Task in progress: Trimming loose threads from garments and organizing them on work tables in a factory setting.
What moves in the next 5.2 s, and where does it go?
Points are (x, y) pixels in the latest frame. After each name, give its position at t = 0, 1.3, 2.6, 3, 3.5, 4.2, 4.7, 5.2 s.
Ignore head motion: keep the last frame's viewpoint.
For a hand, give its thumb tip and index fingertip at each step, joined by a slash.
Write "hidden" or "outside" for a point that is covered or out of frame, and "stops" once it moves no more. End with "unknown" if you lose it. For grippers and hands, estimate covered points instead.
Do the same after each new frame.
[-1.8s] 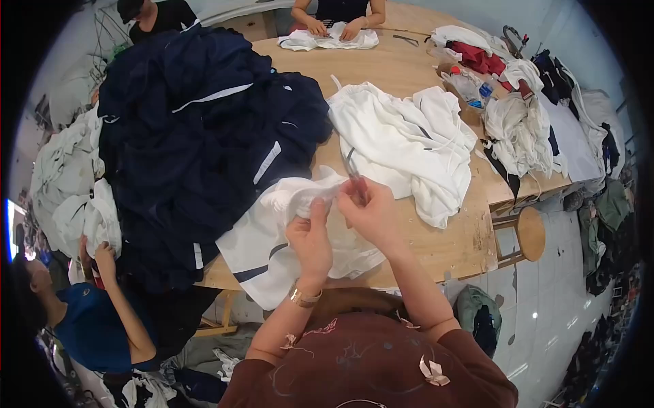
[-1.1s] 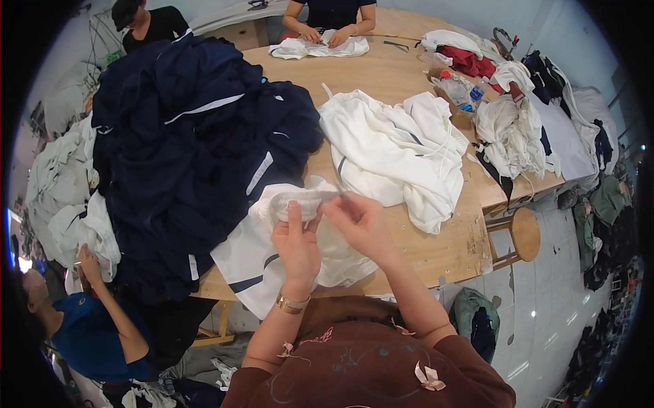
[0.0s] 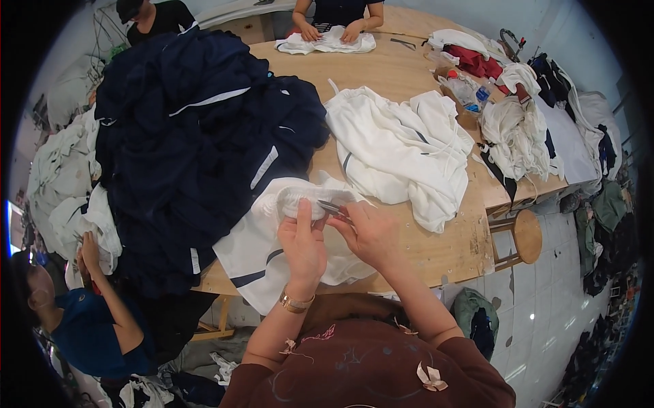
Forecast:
red-handled thread snips: (337, 211) (339, 216) (344, 207) (343, 207) (356, 195) (346, 195) (361, 177) (328, 210)
left hand: (301, 203)/(312, 196) (308, 211)/(319, 202) (297, 202)/(314, 197) (298, 203)/(312, 196) (300, 205)/(312, 194) (305, 207)/(318, 198) (304, 204)/(317, 201) (315, 211)/(326, 204)
right hand: (333, 222)/(348, 215) (335, 216)/(330, 203) (336, 216)/(357, 213) (338, 216)/(354, 208) (338, 210)/(355, 205) (329, 201)/(332, 192) (341, 184)/(342, 190) (337, 206)/(334, 190)

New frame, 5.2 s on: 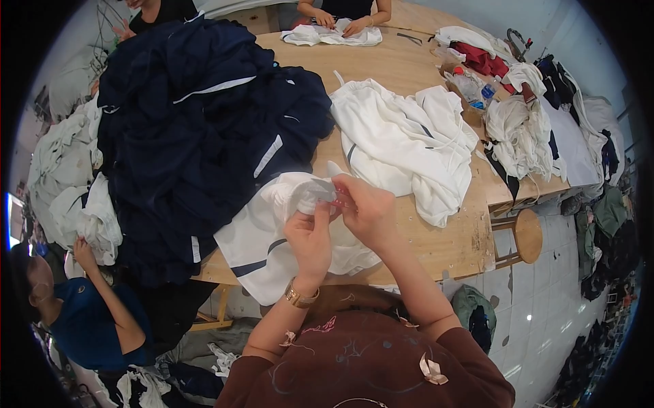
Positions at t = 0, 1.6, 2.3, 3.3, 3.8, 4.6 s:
red-handled thread snips: (333, 199) (354, 194) (346, 191) (344, 191) (346, 187) (340, 204)
left hand: (320, 200)/(331, 193) (302, 187)/(316, 185) (307, 191)/(320, 185) (301, 190)/(319, 186) (301, 190)/(320, 186) (291, 188)/(314, 180)
right hand: (341, 196)/(339, 179) (343, 203)/(356, 196) (339, 199)/(355, 193) (337, 201)/(352, 195) (340, 197)/(355, 193) (331, 213)/(345, 202)

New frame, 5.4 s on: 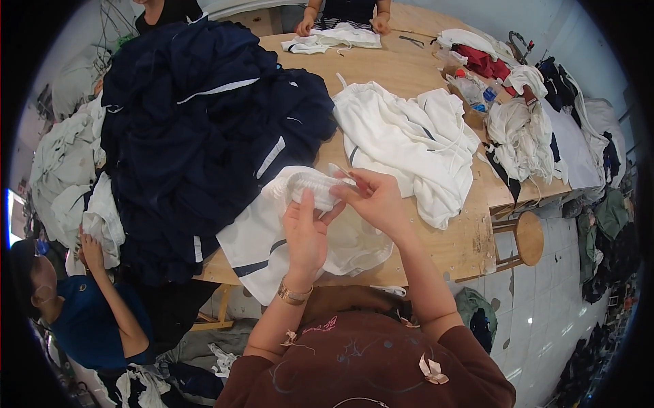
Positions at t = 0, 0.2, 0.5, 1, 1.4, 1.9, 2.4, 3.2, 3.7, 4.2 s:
red-handled thread snips: (357, 184) (365, 166) (346, 192) (351, 187) (352, 180) (363, 174) (365, 191) (357, 204) (360, 199) (357, 195)
left hand: (303, 191)/(321, 184) (308, 193)/(323, 186) (311, 194)/(324, 186) (315, 195)/(331, 190) (318, 194)/(333, 190) (316, 192)/(331, 189) (311, 188)/(319, 184) (314, 189)/(320, 187) (318, 191)/(324, 191) (311, 189)/(320, 190)
right hand: (340, 184)/(345, 179) (346, 175)/(348, 173) (348, 191)/(343, 175) (353, 194)/(349, 175) (353, 190)/(348, 175) (356, 184)/(354, 172) (346, 197)/(354, 181) (351, 214)/(367, 204) (351, 208)/(368, 202) (343, 207)/(361, 196)

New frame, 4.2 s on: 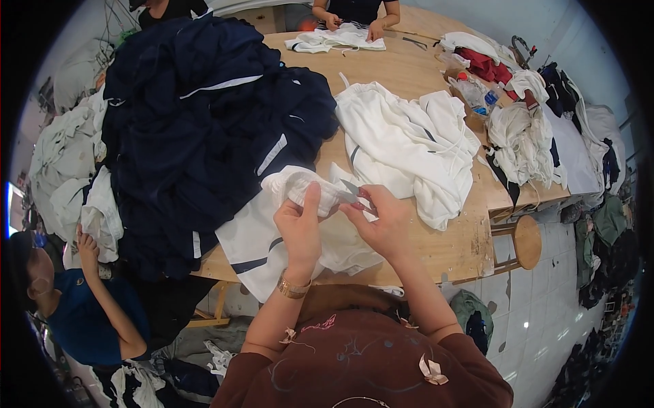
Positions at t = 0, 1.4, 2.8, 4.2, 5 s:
red-handled thread snips: (358, 194) (353, 203) (364, 179) (375, 200) (379, 186)
left hand: (312, 186)/(321, 188) (312, 184)/(321, 186) (312, 199)/(334, 213) (312, 188)/(327, 187) (317, 193)/(327, 187)
right hand: (344, 205)/(362, 195) (352, 210)/(364, 202) (354, 175)/(354, 175) (363, 193)/(362, 184) (351, 191)/(357, 186)

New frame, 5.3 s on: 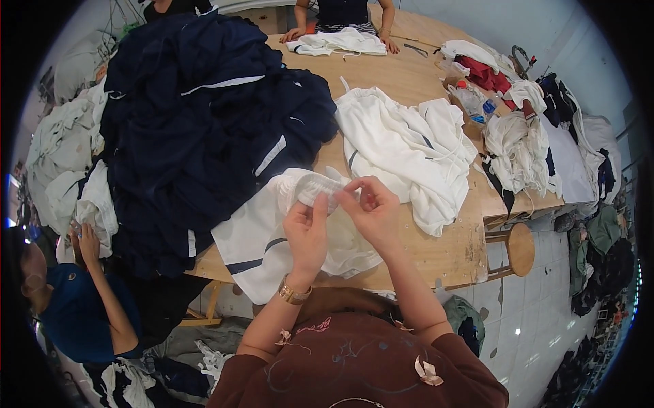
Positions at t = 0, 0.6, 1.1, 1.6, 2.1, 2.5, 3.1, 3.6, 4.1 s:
red-handled thread snips: (366, 198) (367, 196) (348, 219) (361, 218) (388, 197) (357, 208) (356, 213) (357, 204) (366, 198)
left hand: (320, 198)/(328, 192) (315, 196)/(325, 189) (312, 192)/(338, 192) (318, 200)/(332, 198) (314, 197)/(326, 189) (316, 198)/(327, 187) (321, 203)/(331, 189) (321, 206)/(326, 189) (331, 212)/(330, 199)
right hand: (338, 195)/(348, 191) (344, 198)/(348, 192) (361, 207)/(354, 189) (341, 212)/(337, 200) (364, 201)/(366, 202) (351, 216)/(366, 210) (346, 220)/(363, 214) (343, 213)/(362, 206) (345, 206)/(344, 204)

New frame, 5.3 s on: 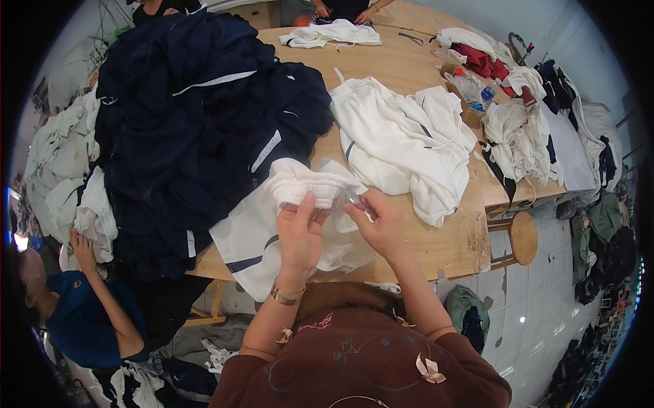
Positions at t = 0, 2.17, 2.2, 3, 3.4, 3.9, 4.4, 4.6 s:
red-handled thread snips: (360, 204) (355, 198) (353, 197) (330, 215) (374, 174) (331, 211) (327, 213) (361, 202)
left hand: (306, 195)/(312, 182) (289, 191)/(317, 182) (292, 191)/(317, 182) (326, 209)/(328, 207) (324, 192)/(326, 190) (324, 205)/(324, 198) (324, 206)/(321, 199) (323, 201)/(322, 191)
right hand: (346, 207)/(360, 205) (342, 202)/(347, 195) (341, 203)/(344, 192) (344, 211)/(340, 199) (356, 183)/(358, 175) (348, 206)/(340, 192) (346, 207)/(341, 193) (349, 195)/(351, 186)

